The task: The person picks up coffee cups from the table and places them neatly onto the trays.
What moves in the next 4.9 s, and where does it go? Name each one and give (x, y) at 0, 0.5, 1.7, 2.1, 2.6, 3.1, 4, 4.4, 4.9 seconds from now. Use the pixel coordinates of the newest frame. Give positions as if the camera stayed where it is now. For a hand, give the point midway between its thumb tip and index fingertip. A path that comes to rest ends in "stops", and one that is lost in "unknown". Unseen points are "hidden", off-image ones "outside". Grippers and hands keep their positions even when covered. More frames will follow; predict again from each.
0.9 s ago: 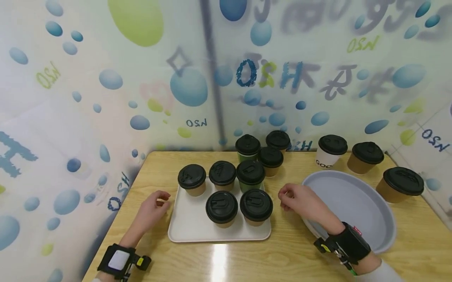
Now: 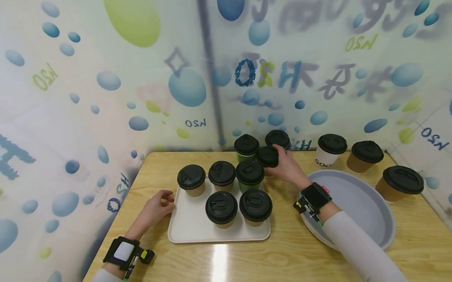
brown paper cup with black lid: (268, 160) (268, 161) (289, 157) (277, 162) (266, 169) (251, 187) (210, 267) stops
left hand: (170, 200) (170, 200) (157, 182) (178, 176) (206, 176) (184, 180) (162, 191) (163, 195) (170, 216)
right hand: (266, 157) (267, 157) (287, 152) (274, 156) (264, 163) (249, 183) (205, 269) (205, 269) (258, 230)

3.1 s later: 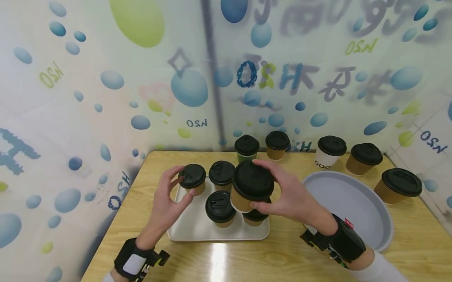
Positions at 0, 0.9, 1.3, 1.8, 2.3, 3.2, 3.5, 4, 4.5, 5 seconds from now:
brown paper cup with black lid: (251, 186) (210, 264) (211, 265) (211, 264) (212, 264) (186, 234) (182, 217) (185, 209) (188, 210) (189, 210)
left hand: (185, 178) (163, 189) (164, 193) (171, 214) (207, 252) (185, 232) (180, 215) (182, 206) (182, 209) (167, 216)
right hand: (249, 182) (204, 266) (204, 267) (258, 229) (270, 227) (266, 229) (266, 229) (266, 230) (266, 229) (264, 226)

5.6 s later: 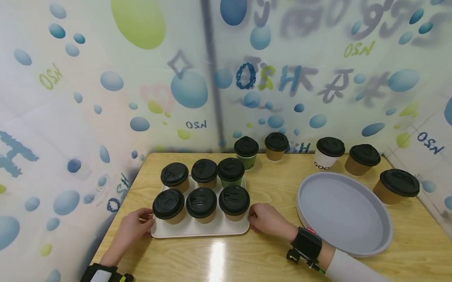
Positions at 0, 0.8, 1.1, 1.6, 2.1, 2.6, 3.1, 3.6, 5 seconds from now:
brown paper cup with black lid: (202, 205) (181, 188) (180, 184) stops
brown paper cup with black lid: (169, 207) (153, 188) stops
white rectangular tray: (201, 209) (182, 192) (181, 188) stops
round gray tray: (344, 214) (344, 214) (344, 214) (344, 214) (344, 214) (344, 214) (343, 213) (338, 211) (311, 204)
left hand: (149, 217) (134, 201) (134, 197) (130, 200) (130, 196) (148, 196) (186, 206) (215, 214) (240, 150)
right hand: (246, 220) (223, 204) (221, 200) (234, 195) (296, 184) (353, 189) (384, 210) (373, 213) (344, 205)

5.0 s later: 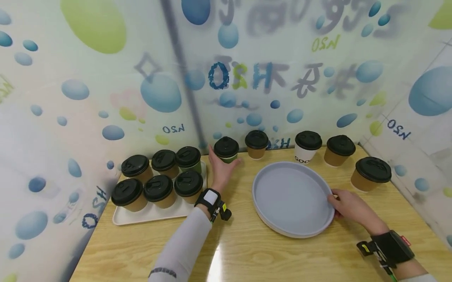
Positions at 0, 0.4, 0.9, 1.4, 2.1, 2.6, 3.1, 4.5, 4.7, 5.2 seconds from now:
green paper cup with black lid: (226, 152) (226, 151) (228, 150) (253, 159) (263, 178) (260, 178) (267, 165) stops
left hand: (220, 151) (222, 151) (228, 151) (253, 160) (265, 177) (264, 177) (257, 187) (245, 154) (248, 149) (252, 145)
right hand: (324, 197) (324, 197) (324, 198) (324, 198) (324, 198) (324, 200) (325, 208) (327, 195) stops

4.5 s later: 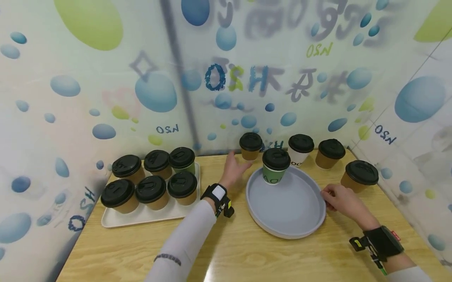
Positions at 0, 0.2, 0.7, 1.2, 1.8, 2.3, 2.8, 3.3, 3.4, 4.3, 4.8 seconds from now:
brown paper cup with black lid: (250, 146) (250, 146) (250, 145) (242, 144) (243, 168) (257, 183) (260, 186) (259, 186) (260, 185) (261, 182) (264, 174)
left hand: (240, 155) (242, 150) (246, 147) (239, 146) (242, 170) (254, 184) (255, 188) (255, 187) (255, 187) (250, 192) (247, 195)
right hand: (319, 196) (318, 197) (318, 198) (318, 197) (318, 197) (319, 196) (318, 196) (318, 196) (318, 196) (320, 200) (321, 208)

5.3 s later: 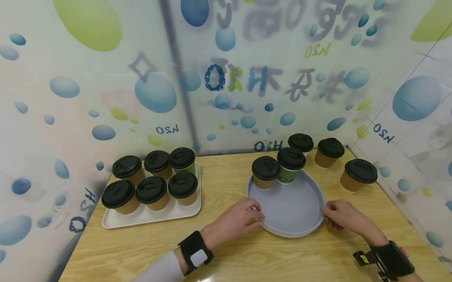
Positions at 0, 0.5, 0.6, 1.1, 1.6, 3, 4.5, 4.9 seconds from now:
brown paper cup with black lid: (358, 175) (358, 175) (358, 175) (358, 175) (358, 174) (358, 172) (317, 185) (313, 184)
right hand: (321, 216) (337, 199) (351, 188) (369, 168) (358, 168) (357, 166) (313, 180) (309, 179)

